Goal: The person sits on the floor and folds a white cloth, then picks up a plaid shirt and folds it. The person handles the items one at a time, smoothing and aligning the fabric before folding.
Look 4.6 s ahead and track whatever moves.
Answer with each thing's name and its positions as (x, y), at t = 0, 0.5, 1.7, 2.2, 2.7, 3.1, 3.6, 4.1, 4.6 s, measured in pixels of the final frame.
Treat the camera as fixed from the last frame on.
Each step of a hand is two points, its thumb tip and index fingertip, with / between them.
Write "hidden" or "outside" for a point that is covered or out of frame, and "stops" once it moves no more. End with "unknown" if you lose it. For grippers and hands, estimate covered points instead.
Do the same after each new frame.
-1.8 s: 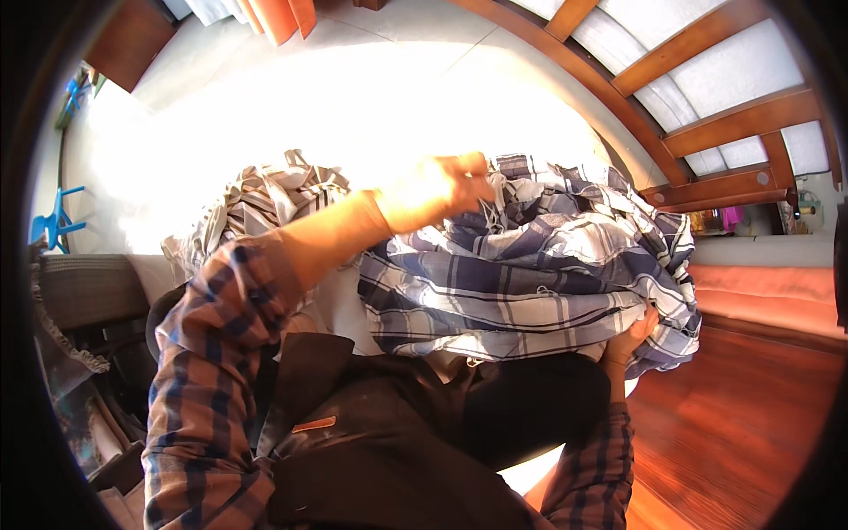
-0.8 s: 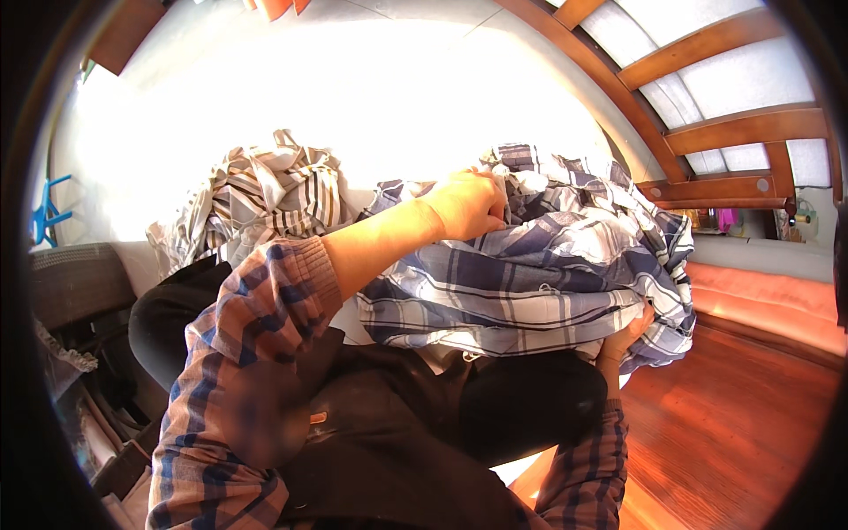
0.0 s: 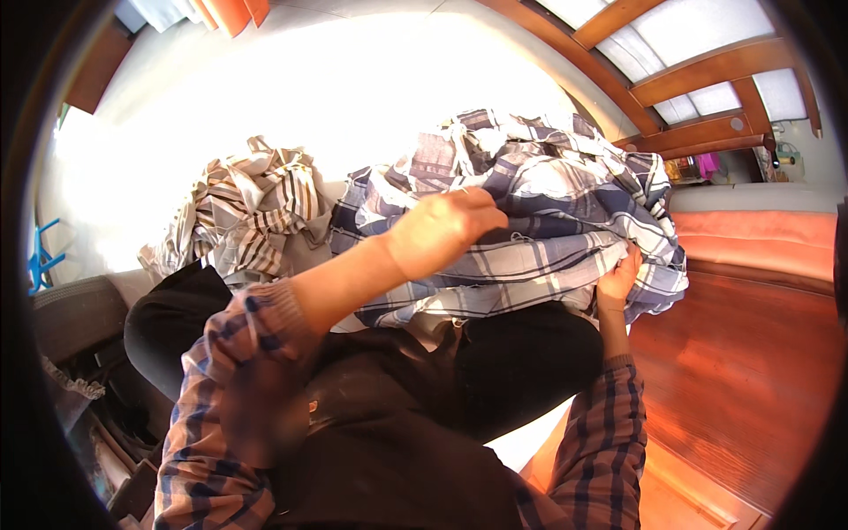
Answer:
navy and white plaid cloth: (523, 215) (535, 223) (498, 235) (536, 229) (537, 234) (532, 237) (533, 252) (543, 273) (540, 254)
left hand: (483, 227)/(496, 225) (473, 158)/(469, 172) (380, 291)/(366, 266) (345, 211)/(341, 202) (382, 198)/(376, 200) (276, 115)/(279, 112) (392, 277)/(397, 265) (356, 223)/(355, 217) (345, 151)/(346, 158)
right hand: (611, 253)/(622, 237) (615, 263)/(620, 241) (588, 270)/(575, 235) (648, 244)/(642, 238) (649, 235)/(638, 230) (645, 232)/(635, 227) (645, 246)/(640, 239) (654, 259)/(649, 250) (645, 252)/(637, 241)

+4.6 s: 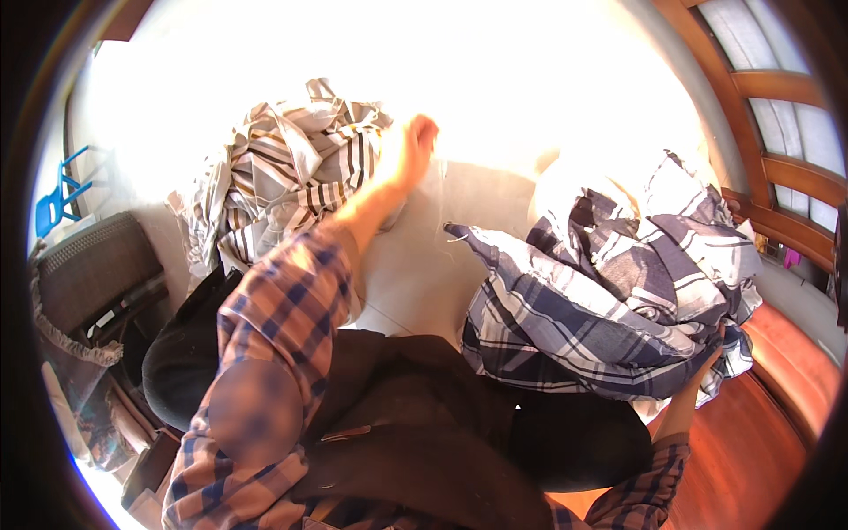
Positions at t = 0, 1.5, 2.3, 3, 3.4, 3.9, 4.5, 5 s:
navy and white plaid cloth: (616, 291) (626, 260) (687, 336) (658, 329) (694, 266) (684, 269) (659, 351) (606, 261)
left hand: (431, 126)/(430, 133) (471, 125)/(470, 90) (678, 316)/(685, 308) (511, 297)/(511, 249) unknown
right hand: (715, 334)/(711, 317) (714, 309)/(718, 301) (665, 359)/(684, 358) (718, 384)/(721, 356) (762, 338)/(756, 332) (707, 341)/(728, 320) (777, 409)/(787, 390) (743, 352)/(759, 339)

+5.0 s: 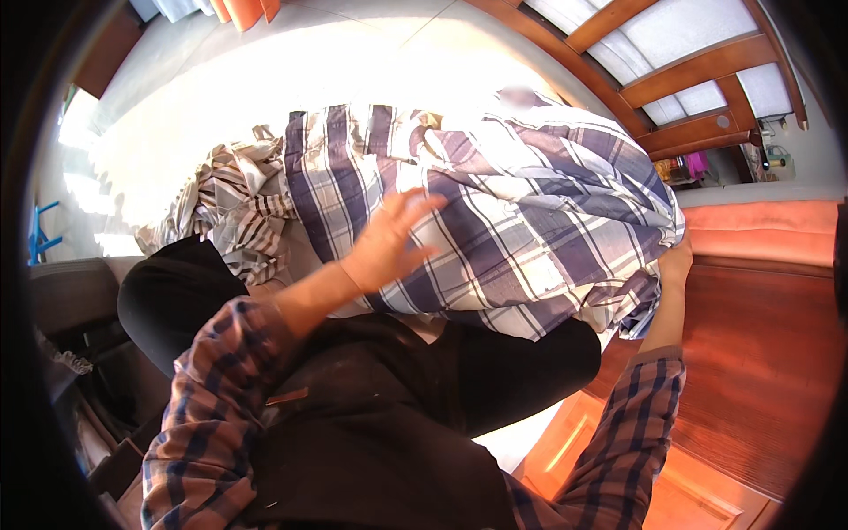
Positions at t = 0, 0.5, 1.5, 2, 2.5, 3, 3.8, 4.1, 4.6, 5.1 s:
navy and white plaid cloth: (497, 212) (505, 208) (464, 207) (530, 217) (544, 248) (559, 229) (558, 238) (559, 242) (590, 187) (590, 187)
grey and brown striped cloth: (228, 205) (228, 205) (228, 205) (228, 205) (228, 205) (228, 205) (228, 205) (221, 184) (124, 262) hidden
left hand: (431, 247)/(443, 201) (552, 206)/(555, 196) (260, 150)/(259, 144) (308, 215)/(304, 205) (374, 241)/(374, 214) (361, 260)/(360, 247) (281, 65)/(276, 56) (276, 237)/(274, 214) (161, 201)/(172, 213) (49, 272)/(57, 262)
right hand: (667, 237)/(677, 219) (622, 223)/(621, 202) (502, 238)/(505, 202) (733, 271)/(720, 252) (655, 246)/(691, 219) (618, 221)/(620, 221) (601, 238)/(608, 231) (609, 232)/(611, 227) (507, 145)/(506, 109) (275, 108)/(245, 84)

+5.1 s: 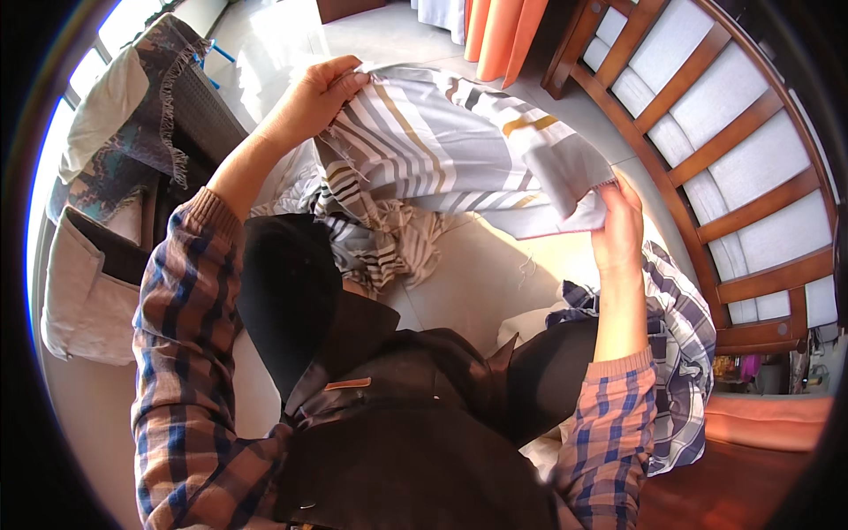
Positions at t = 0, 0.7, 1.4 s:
grey and brown striped cloth: (417, 159) (393, 107) (400, 121)
left hand: (364, 78)/(365, 84) (428, 132)/(440, 144) (430, 197)/(428, 206)
right hand: (601, 177)/(590, 152) (561, 197)/(565, 189) (532, 179)/(520, 173)

